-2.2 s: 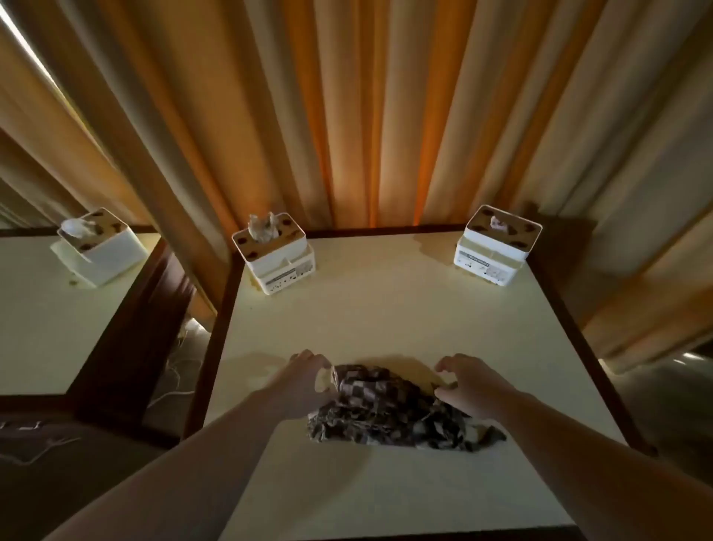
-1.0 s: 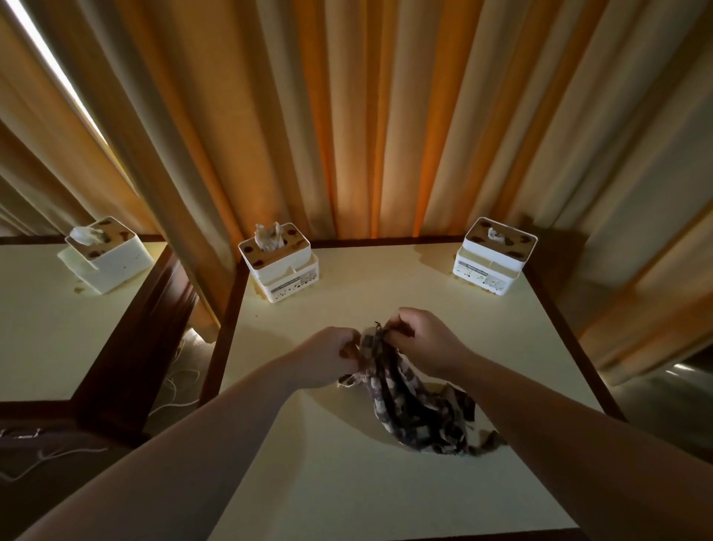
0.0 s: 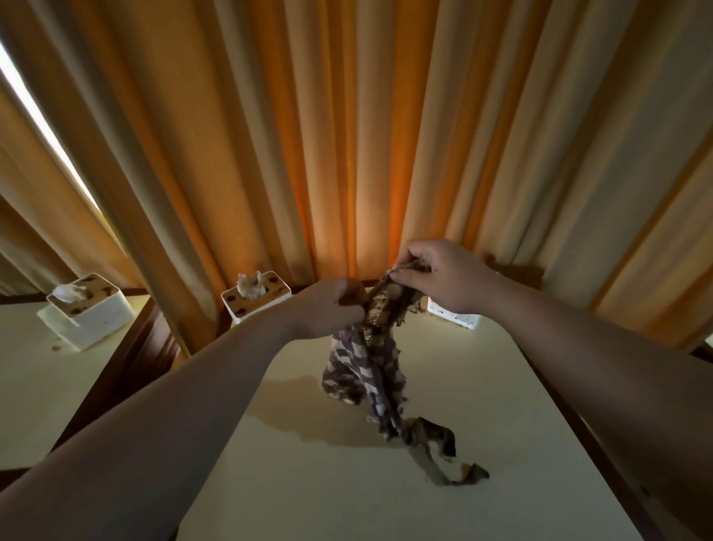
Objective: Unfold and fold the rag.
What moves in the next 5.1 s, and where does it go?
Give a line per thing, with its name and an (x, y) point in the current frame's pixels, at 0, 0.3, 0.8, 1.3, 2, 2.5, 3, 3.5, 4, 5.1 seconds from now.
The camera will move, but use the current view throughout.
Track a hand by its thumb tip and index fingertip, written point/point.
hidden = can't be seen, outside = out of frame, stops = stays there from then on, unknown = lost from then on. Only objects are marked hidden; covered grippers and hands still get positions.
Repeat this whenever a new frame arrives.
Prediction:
brown checkered rag: (370, 363) (354, 333) (342, 323) (369, 314) (359, 329) (363, 330) (380, 363) (372, 416) (362, 413) (363, 412)
left hand: (366, 312)/(365, 312) (344, 292)/(338, 287) (365, 308)/(334, 288) (323, 296)/(314, 296) (288, 315)/(273, 317) (276, 296)/(261, 297) (288, 375)/(282, 364) (295, 519)/(293, 508) (296, 459)/(295, 456) (289, 384)/(287, 370)
right hand: (391, 273)/(395, 277) (412, 237)/(415, 242) (421, 234)/(423, 239) (419, 231)/(421, 236) (487, 241)/(493, 246) (496, 255)/(496, 257) (491, 333)/(491, 332) (483, 495)/(489, 491) (395, 457)/(391, 423) (290, 481)/(281, 464)

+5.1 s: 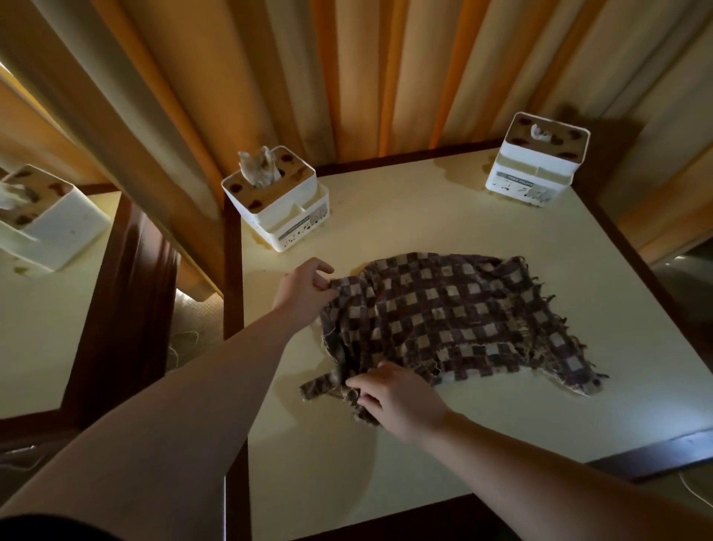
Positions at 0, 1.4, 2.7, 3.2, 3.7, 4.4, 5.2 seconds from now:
brown checkered rag: (440, 318) (482, 329) (491, 350) (514, 346) (528, 338) (512, 361) (512, 352)
left hand: (337, 291)/(333, 275) (464, 269)/(452, 250) (484, 327)/(480, 315) (476, 338)/(471, 318) (536, 312)/(521, 297) (561, 344)/(546, 309) (557, 355)/(539, 304)
right hand: (363, 397)/(349, 380) (525, 280)/(521, 247) (564, 325)/(557, 306) (472, 388)/(486, 340) (527, 353)/(549, 326) (570, 337)/(559, 300) (554, 349)/(557, 307)

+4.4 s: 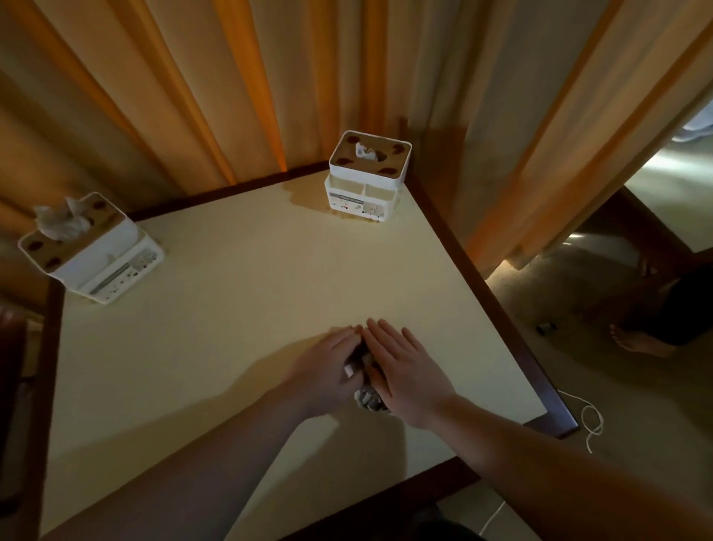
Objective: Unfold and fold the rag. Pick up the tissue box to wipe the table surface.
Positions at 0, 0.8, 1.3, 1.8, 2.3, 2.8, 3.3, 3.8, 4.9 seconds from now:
brown checkered rag: (367, 379) (369, 369) (380, 370) (380, 370) (380, 370) (380, 370) (380, 370) (380, 370) (374, 363)
white tissue box with wooden lid: (368, 175) (368, 175) (368, 175) (368, 175) (368, 172) (359, 173) (290, 220) (251, 287) (248, 296)
left hand: (367, 367)/(365, 330) (363, 380)/(354, 327) (343, 359)/(330, 294) (345, 257)/(320, 201) (353, 205)/(327, 149) (348, 201)/(326, 158) (289, 257)/(246, 219) (253, 333)/(208, 296) (290, 393)/(284, 371)
right hand: (368, 362)/(364, 323) (363, 373)/(370, 328) (358, 355)/(388, 299) (375, 233)/(407, 192) (369, 210)/(405, 162) (367, 201)/(382, 158) (293, 243)/(303, 197) (252, 316)/(265, 262) (348, 407)/(340, 352)

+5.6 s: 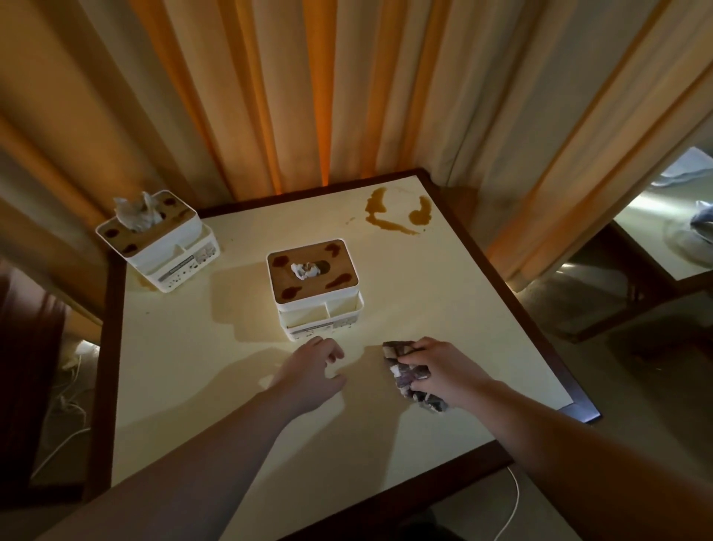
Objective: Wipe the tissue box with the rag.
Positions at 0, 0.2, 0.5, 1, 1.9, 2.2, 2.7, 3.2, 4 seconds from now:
brown checkered rag: (410, 374) (395, 349) (377, 289) (335, 255) (340, 265) (345, 280) (338, 264) (349, 293) (348, 283)
left hand: (345, 375)/(342, 358) (344, 346)/(342, 331) (325, 298)/(303, 253) (323, 307)/(304, 255) (321, 302)/(306, 246) (325, 299)/(303, 245) stops
right hand: (412, 386)/(398, 357) (398, 357)/(386, 341) (373, 288)/(369, 289) (327, 242)/(329, 251) (333, 250)/(337, 255) (333, 264)/(339, 266) (334, 243)/(333, 249) (347, 275)/(344, 277) (343, 267)/(344, 270)

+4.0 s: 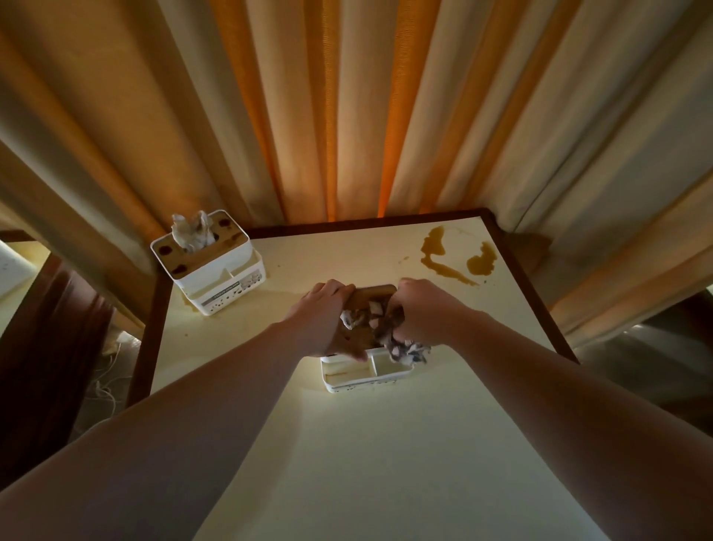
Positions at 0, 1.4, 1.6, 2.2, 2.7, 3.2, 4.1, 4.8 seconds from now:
brown checkered rag: (392, 327) (380, 299) (381, 301) (417, 310) (415, 314) (414, 304) (415, 306) (407, 301)
white tissue box with wooden lid: (363, 339) (366, 342) (366, 342) (371, 335) (368, 335) (386, 336) stops
left hand: (372, 363)/(353, 286) (371, 364)/(353, 288) (372, 362)/(353, 287) (362, 367)/(366, 276) (328, 353)/(384, 271) (383, 373)/(367, 283) (384, 283)/(377, 285) (369, 311)/(373, 300)
right hand: (397, 325)/(399, 331) (389, 292)/(394, 301) (386, 294)/(391, 303) (424, 311)/(420, 311) (419, 318)/(418, 298) (422, 311)/(418, 306) (420, 312)/(413, 296) (416, 305)/(410, 296)

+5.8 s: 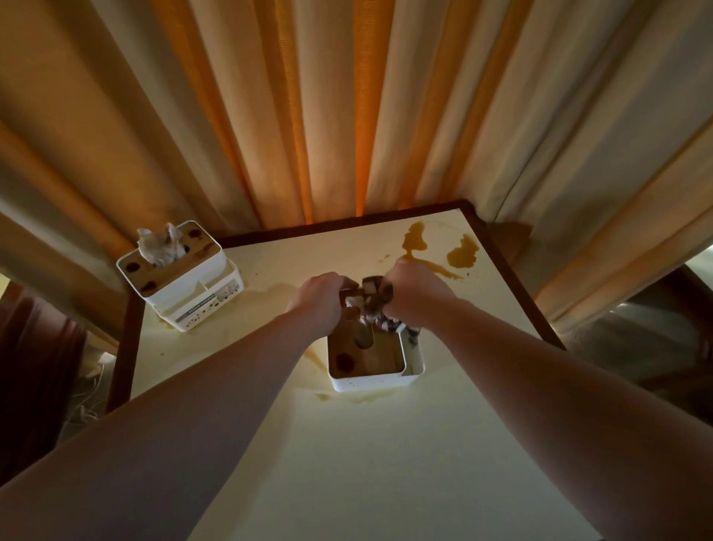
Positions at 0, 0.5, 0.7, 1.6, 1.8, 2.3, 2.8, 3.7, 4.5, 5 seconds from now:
brown checkered rag: (381, 305) (390, 349) (381, 313) (380, 308) (380, 302) (391, 341) (385, 326) (422, 309) (428, 314) (403, 319)
left hand: (352, 305)/(358, 286) (354, 303)/(357, 283) (343, 303)/(357, 284) (355, 309)/(356, 283) (353, 308)/(354, 283) (352, 303)/(356, 282) (351, 303)/(357, 284) (360, 303)/(350, 281) (363, 374)/(373, 293) (394, 382)/(364, 301)
right hand: (385, 297)/(390, 306) (402, 353)/(399, 348) (387, 305)/(393, 307) (381, 301)/(388, 303) (389, 298)/(393, 304) (401, 341)/(396, 334) (393, 323)/(392, 322) (431, 312)/(427, 304) (433, 317)/(431, 301) (407, 321)/(409, 329)

